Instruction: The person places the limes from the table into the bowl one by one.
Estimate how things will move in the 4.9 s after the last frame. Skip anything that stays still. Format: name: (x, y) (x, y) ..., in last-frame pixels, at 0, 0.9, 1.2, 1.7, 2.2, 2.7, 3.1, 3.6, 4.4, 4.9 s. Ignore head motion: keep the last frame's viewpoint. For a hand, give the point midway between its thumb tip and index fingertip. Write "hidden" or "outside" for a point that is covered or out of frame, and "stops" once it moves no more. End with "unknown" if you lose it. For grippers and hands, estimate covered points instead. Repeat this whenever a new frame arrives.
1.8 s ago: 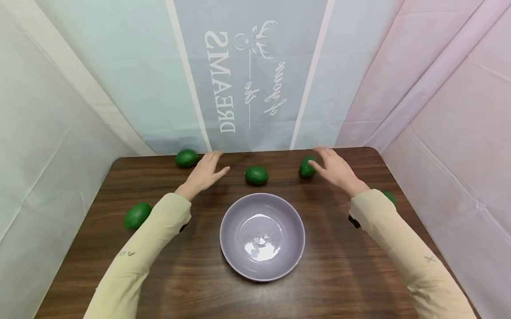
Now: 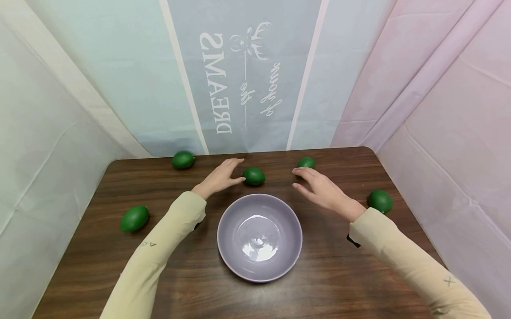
green lime: (254, 176) (254, 176) (254, 176) (254, 176) (254, 178) (254, 178) (253, 181) (253, 183) (251, 184) (246, 183)
left hand: (247, 169) (252, 173) (253, 173) (256, 174) (260, 176) (260, 179) (260, 182) (260, 184) (258, 186) (253, 185)
right hand: (298, 180) (285, 193) (284, 195) (283, 199) (283, 202) stops

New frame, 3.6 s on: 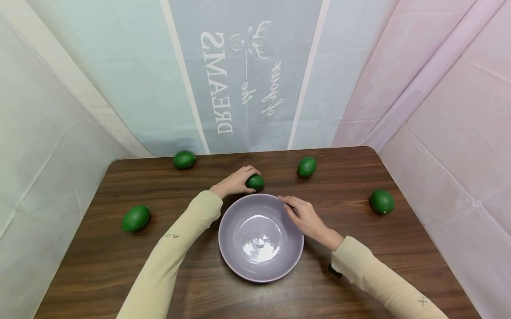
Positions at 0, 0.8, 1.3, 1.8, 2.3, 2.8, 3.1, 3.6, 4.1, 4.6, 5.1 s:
green lime: (254, 183) (252, 184) (248, 183) (243, 181) (240, 181) (239, 183) (239, 183) (239, 183) (241, 186) (243, 189) (247, 194)
left hand: (261, 183) (259, 186) (254, 185) (250, 183) (247, 183) (246, 184) (246, 184) (248, 186) (249, 188) (252, 192) (255, 198)

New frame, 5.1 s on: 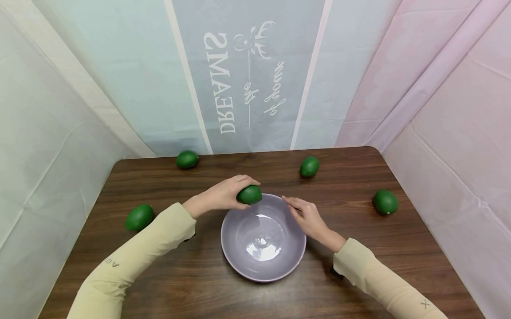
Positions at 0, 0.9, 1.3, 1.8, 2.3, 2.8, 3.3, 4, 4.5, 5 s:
green lime: (249, 194) (255, 203) (258, 208) (258, 213) (259, 217) (260, 220) stops
left hand: (258, 198) (265, 207) (266, 212) (267, 217) (267, 221) (269, 224) (268, 227) (267, 228) (265, 226) (264, 223)

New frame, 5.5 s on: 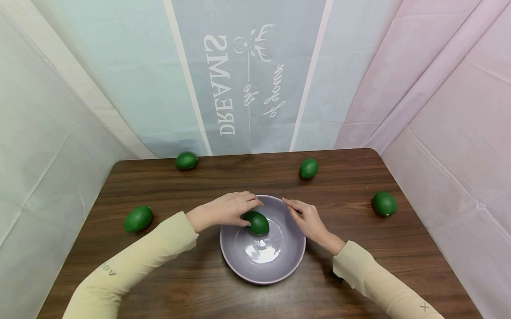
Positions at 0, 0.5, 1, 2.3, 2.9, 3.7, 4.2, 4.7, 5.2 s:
left hand: (260, 217) (255, 210) (249, 205) (230, 200) (222, 200) (208, 197) (200, 195) (191, 194) (182, 195)

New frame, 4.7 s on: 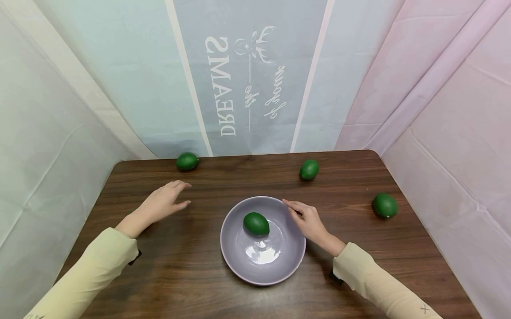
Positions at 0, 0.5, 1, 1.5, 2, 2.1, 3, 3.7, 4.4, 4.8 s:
left hand: (192, 195) (183, 196) (173, 197) (163, 200) (157, 203) (157, 204) (150, 210) (150, 211) stops

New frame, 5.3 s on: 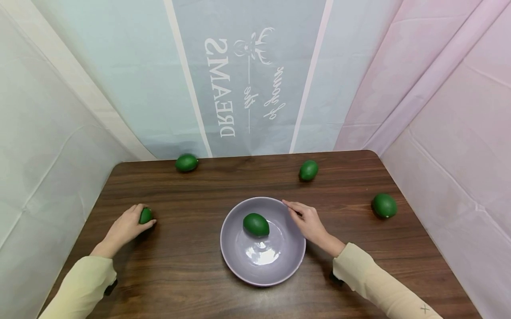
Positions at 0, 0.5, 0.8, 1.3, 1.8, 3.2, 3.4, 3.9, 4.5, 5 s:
green lime: (143, 217) (144, 217) (147, 216) (149, 215) (155, 213) (174, 213) (176, 213) (182, 213) (188, 214) (194, 215)
left hand: (151, 216) (151, 216) (153, 216) (157, 215) (163, 213) (183, 213) (186, 214) (191, 215) (199, 215) (204, 216)

